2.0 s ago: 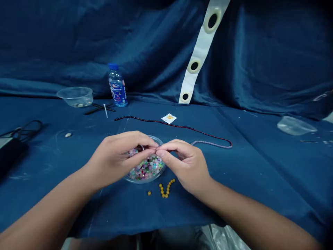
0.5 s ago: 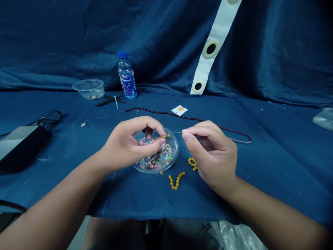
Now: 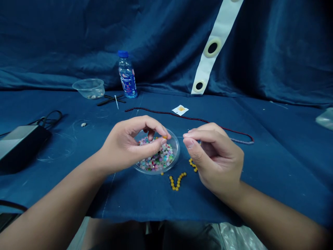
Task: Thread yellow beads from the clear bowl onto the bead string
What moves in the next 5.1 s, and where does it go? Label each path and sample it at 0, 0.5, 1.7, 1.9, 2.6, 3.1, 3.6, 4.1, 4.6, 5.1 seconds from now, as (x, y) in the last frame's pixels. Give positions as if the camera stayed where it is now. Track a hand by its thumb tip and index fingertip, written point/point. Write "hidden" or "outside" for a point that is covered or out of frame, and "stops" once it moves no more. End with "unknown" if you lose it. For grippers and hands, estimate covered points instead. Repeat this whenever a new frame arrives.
string of dark red, lilac and yellow beads: (243, 142) (244, 142) (238, 141) (238, 142) (238, 143) (238, 143) (250, 141) (252, 142) (250, 140) (246, 141)
yellow bead: (165, 138) (166, 139) (170, 166) (168, 168) (159, 178) stops
left hand: (165, 142)/(167, 138) (166, 144)/(167, 138) (168, 165)/(163, 154) (168, 159)/(159, 150) (171, 152)/(165, 145) (169, 148)/(166, 143) (157, 141)/(157, 142) (153, 147)/(154, 148) (163, 142)/(165, 140) (162, 143)/(163, 140)
right hand: (185, 140)/(183, 140) (181, 141)/(180, 141) (165, 172)/(168, 174) (161, 177)/(163, 172) (171, 148)/(169, 148) (174, 147)/(170, 144) (180, 135)/(176, 138) (182, 135)/(178, 139) (186, 133)/(182, 137) (182, 140)/(179, 143)

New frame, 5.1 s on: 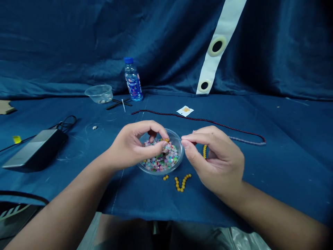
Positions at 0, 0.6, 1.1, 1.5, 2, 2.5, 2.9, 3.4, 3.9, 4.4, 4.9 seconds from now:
string of dark red, lilac and yellow beads: (251, 142) (248, 143) (248, 143) (247, 142) (246, 142) (241, 143) (243, 147) (252, 144) (249, 144) (247, 144) (242, 143)
yellow bead: (167, 140) (167, 139) (167, 140) (170, 144) (173, 150) hidden hidden hidden hidden hidden hidden
left hand: (166, 144)/(167, 141) (167, 144)/(168, 140) (167, 144)/(168, 141) (168, 146)/(172, 145) (171, 152)/(171, 146) (168, 149)/(163, 144) (168, 145)/(165, 138) (165, 150)/(165, 151) (163, 144)/(166, 147) (162, 158)/(173, 147) (166, 143)/(173, 143)
right hand: (185, 141)/(182, 144) (184, 143)/(181, 146) (183, 143)/(180, 145) (179, 144)/(174, 147) (174, 155)/(171, 155) (170, 159)/(168, 162) (185, 146)/(180, 148) (192, 134)/(187, 137) (192, 133)/(187, 137) (190, 134)/(186, 138) (188, 134)/(184, 138)

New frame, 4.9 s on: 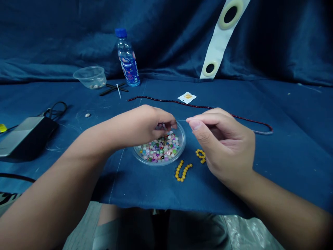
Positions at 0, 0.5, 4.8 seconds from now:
string of dark red, lilac and yellow beads: (260, 132) (259, 132) (282, 116)
left hand: (165, 132)/(173, 132) (162, 134)/(162, 137) (162, 126)/(164, 125)
right hand: (192, 122)/(186, 127) (192, 122)/(187, 126) (194, 114)/(187, 117)

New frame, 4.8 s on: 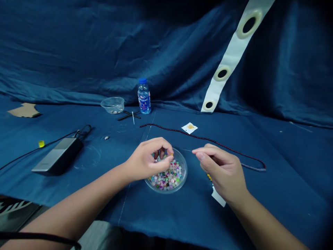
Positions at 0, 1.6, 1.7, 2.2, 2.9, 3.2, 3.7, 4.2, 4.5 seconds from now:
string of dark red, lilac and yellow beads: (252, 167) hidden (230, 165) (238, 164) (225, 164) stops
yellow bead: (172, 155) (167, 157) (167, 155) (162, 150) (166, 158) stops
left hand: (170, 157)/(171, 156) (165, 158)/(167, 158) (165, 158)/(167, 157) (162, 153)/(163, 151) (166, 161)/(166, 159) stops

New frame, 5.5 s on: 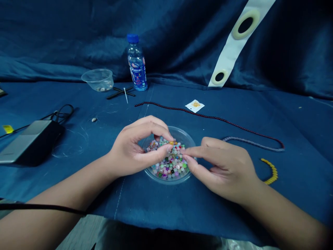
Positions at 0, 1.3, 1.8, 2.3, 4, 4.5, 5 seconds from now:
string of dark red, lilac and yellow beads: (264, 147) (261, 149) (263, 149) (275, 153) (277, 153) (279, 153) (278, 150)
yellow bead: (172, 143) (191, 184) hidden hidden hidden hidden hidden
left hand: (171, 146)/(173, 142) (185, 179)/(181, 179) (185, 173)/(182, 176) (179, 156)/(179, 156) unknown
right hand: (189, 155)/(183, 156) (191, 189)/(185, 186) (185, 178)/(186, 182) (195, 156)/(194, 161) (210, 132)/(205, 134) (212, 129)/(208, 133) (212, 128)/(208, 132)

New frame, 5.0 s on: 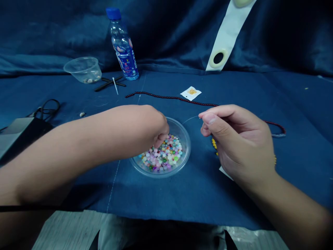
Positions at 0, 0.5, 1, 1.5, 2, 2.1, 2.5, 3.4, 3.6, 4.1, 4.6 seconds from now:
string of dark red, lilac and yellow beads: (277, 135) (272, 134) (279, 134) (296, 131) (294, 132) (294, 132) (291, 132) (280, 133) stops
left hand: (146, 137)/(153, 144) (153, 143)/(162, 148) (156, 143)/(160, 145) (164, 136)/(165, 134) (164, 136)/(164, 133) (165, 137)/(165, 133) (165, 137)/(166, 132) (169, 137)/(171, 134) (169, 137)/(173, 133) (171, 138)/(174, 133) (171, 138)/(174, 133)
right hand: (203, 115)/(200, 120) (201, 116)/(198, 121) (202, 116)/(198, 121) (207, 126)/(203, 125) (202, 131)/(201, 130) (200, 132)/(199, 131) (199, 133)/(198, 131) (196, 138)/(195, 136) (198, 137)/(195, 134) stops

